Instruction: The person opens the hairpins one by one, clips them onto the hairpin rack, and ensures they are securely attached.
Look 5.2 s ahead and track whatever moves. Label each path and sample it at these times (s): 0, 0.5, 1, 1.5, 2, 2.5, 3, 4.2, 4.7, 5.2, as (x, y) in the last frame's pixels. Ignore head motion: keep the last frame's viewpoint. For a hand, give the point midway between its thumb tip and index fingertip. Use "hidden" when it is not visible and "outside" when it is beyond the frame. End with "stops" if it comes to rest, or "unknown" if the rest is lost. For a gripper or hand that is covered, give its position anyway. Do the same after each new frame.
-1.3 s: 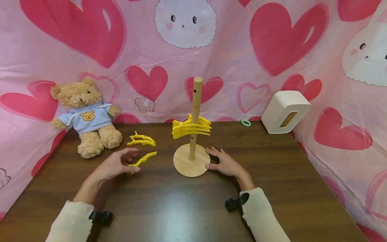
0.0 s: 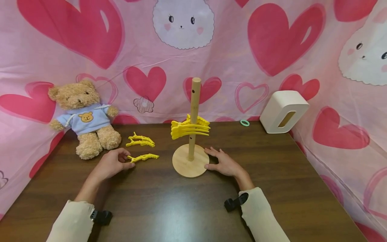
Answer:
yellow hair clip: (144, 157) (144, 150) (150, 139) (151, 135) (150, 126) (165, 121) (181, 120) (190, 122) stops
left hand: (130, 162) (131, 146) (136, 138) (134, 136) (135, 129) (151, 124) (166, 123) (176, 120) (176, 121) (166, 123)

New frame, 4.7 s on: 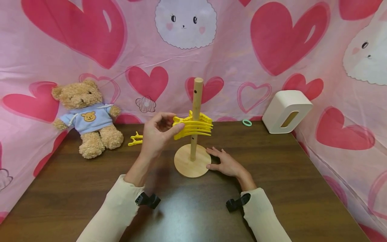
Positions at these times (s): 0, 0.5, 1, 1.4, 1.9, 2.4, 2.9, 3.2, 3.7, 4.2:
yellow hair clip: (137, 143) (137, 143) (137, 143) (137, 143) (137, 143) (137, 143) (144, 143) (147, 144) stops
left hand: (178, 120) (168, 123) (154, 125) (141, 128) (134, 135) (133, 139) (133, 142) (134, 144) (136, 149) (137, 149)

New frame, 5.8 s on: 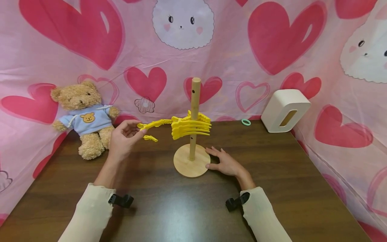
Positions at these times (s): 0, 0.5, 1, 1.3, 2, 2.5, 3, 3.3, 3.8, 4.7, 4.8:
yellow hair clip: (155, 124) (159, 118) (162, 111) (164, 109) (181, 113) (187, 115) (191, 117) stops
left hand: (142, 126) (145, 120) (147, 115) (148, 112) (167, 117) (175, 117) (176, 116) (176, 115) (174, 116) (147, 118) (145, 118)

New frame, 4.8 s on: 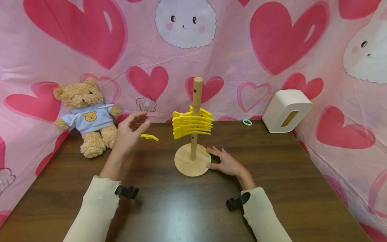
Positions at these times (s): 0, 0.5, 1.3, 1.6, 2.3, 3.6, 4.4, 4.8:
yellow hair clip: (147, 136) (147, 136) (150, 135) (150, 135) (150, 135) (154, 126) (157, 114) (162, 109)
left hand: (146, 117) (140, 124) (138, 133) (139, 137) (139, 140) (141, 126) (142, 116) (145, 112)

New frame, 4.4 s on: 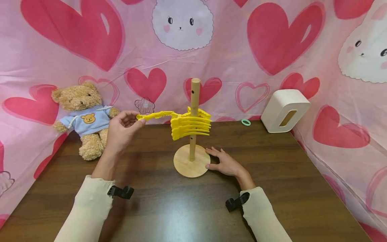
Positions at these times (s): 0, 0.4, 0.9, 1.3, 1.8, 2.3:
yellow hair clip: (155, 116) (159, 111) (164, 107) (174, 110) (185, 110) (190, 112)
left hand: (141, 117) (143, 114) (145, 111) (158, 112) (171, 113) (175, 112)

